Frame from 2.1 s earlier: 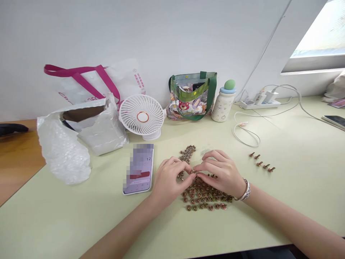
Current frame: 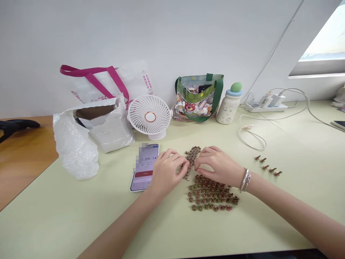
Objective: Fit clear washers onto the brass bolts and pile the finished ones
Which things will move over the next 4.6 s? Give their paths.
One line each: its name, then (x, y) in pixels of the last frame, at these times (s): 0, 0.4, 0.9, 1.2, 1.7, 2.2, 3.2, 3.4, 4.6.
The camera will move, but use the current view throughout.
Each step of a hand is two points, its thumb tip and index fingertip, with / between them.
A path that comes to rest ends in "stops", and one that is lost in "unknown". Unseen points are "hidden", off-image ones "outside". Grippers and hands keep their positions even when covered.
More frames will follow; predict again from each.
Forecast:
brass bolt: hidden (186, 172) (200, 166) (200, 168) (201, 170) (200, 169) (202, 168) (211, 169) hidden
left hand: (187, 163)/(186, 168) (183, 160)/(183, 166) (196, 168)/(197, 168) (199, 171)/(197, 169) (199, 172)/(195, 172) (198, 171)/(195, 171) (197, 171)/(197, 171) (194, 167)/(195, 172) (197, 171)/(197, 167)
right hand: (198, 169)/(198, 172) (191, 171)/(191, 174) (204, 164)/(205, 166) (207, 166)/(206, 168) (205, 171)/(202, 170) (205, 171)/(203, 169) (208, 167)/(207, 167) (213, 167)/(214, 168) (206, 168)/(204, 169)

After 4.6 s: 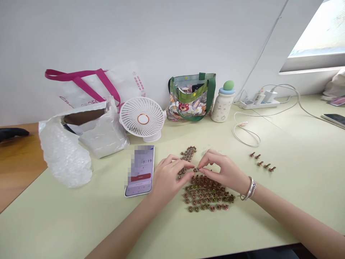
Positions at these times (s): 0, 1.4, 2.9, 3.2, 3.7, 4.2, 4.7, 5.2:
brass bolt: (196, 170) (194, 170) (204, 167) (206, 174) hidden hidden hidden hidden
brass bolt: hidden hidden hidden hidden (189, 160) (193, 169) (193, 170) (192, 173)
left hand: (193, 172)/(192, 168) (193, 172)/(190, 170) (188, 169)/(189, 172) (188, 170)/(189, 173) (187, 169)/(188, 171) (193, 173)/(190, 171) (189, 171)/(189, 170) (188, 175)/(188, 175)
right hand: (201, 169)/(199, 170) (197, 173)/(196, 171) (209, 165)/(207, 166) (208, 170)/(207, 172) (193, 159)/(192, 160) (198, 169)/(198, 170) (196, 171)/(195, 170) (197, 172)/(195, 171)

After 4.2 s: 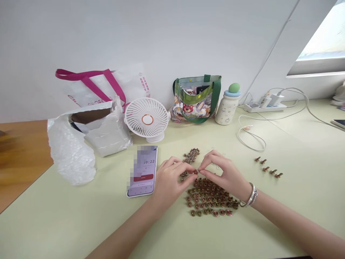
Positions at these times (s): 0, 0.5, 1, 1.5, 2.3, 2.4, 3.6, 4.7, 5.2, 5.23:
brass bolt: hidden hidden hidden hidden hidden hidden (193, 158) (196, 172) stops
left hand: (196, 176)/(194, 173) (192, 173)/(192, 172) (191, 177)/(191, 178) (189, 177)/(190, 179) (189, 175)/(190, 175) (190, 174)/(190, 175) (189, 171)/(191, 173) (193, 172)/(191, 172) (195, 174)/(190, 174) (195, 174)/(190, 174)
right hand: (202, 172)/(202, 173) (199, 174)/(199, 172) (201, 175)/(199, 174) (201, 173)/(196, 175) (211, 158)/(208, 154) (206, 164)/(203, 159) (196, 158)/(195, 158) (199, 173)/(199, 173) stops

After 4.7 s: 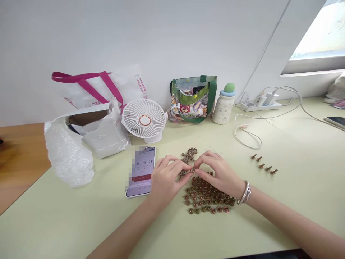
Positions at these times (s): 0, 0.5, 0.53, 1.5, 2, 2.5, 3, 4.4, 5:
right hand: (196, 172)/(196, 171) (197, 171)/(197, 170) (197, 171)/(198, 171) (197, 172)/(196, 171) (207, 159)/(206, 158) (198, 170)/(197, 170) (199, 170)/(201, 171) (202, 167)/(197, 172) (201, 171)/(200, 173)

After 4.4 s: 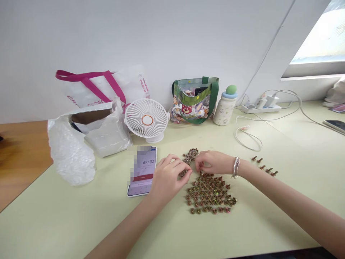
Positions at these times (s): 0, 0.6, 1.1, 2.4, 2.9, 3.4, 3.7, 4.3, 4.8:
brass bolt: hidden hidden hidden (184, 174) (195, 171) (195, 169) (195, 168) (195, 170) (195, 172)
left hand: (189, 170)/(189, 173) (190, 170)/(189, 173) (186, 167)/(185, 170) (175, 159)/(175, 163) (196, 174)/(192, 174) (192, 171)/(194, 169) (192, 171)/(193, 169) (194, 172)/(191, 172) (196, 174)/(191, 173)
right hand: (203, 167)/(198, 172) (202, 171)/(201, 173) (196, 173)/(194, 180) (185, 180)/(183, 178) (198, 172)/(197, 173) stops

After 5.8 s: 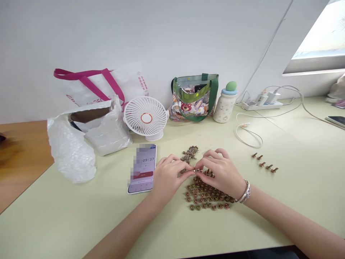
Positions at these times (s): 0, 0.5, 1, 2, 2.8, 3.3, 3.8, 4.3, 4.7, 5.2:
brass bolt: (196, 170) (195, 167) (195, 169) (195, 166) (196, 163) (196, 163) (196, 163) (193, 168) (193, 174) hidden
left hand: (195, 172)/(192, 171) (193, 170)/(191, 169) (193, 170)/(191, 170) (189, 166)/(187, 171) (176, 163)/(176, 155) (152, 173)/(151, 160) (194, 166)/(194, 163) (190, 170)/(194, 168) (185, 166)/(190, 166) (185, 167)/(191, 168)
right hand: (199, 170)/(199, 170) (200, 171)/(198, 168) (197, 171)/(196, 171) (201, 164)/(200, 164) (202, 164)/(202, 166) (201, 163)/(201, 165) (201, 164)/(202, 165) (196, 168)/(197, 169) (193, 172)/(195, 174) (199, 148)/(200, 148)

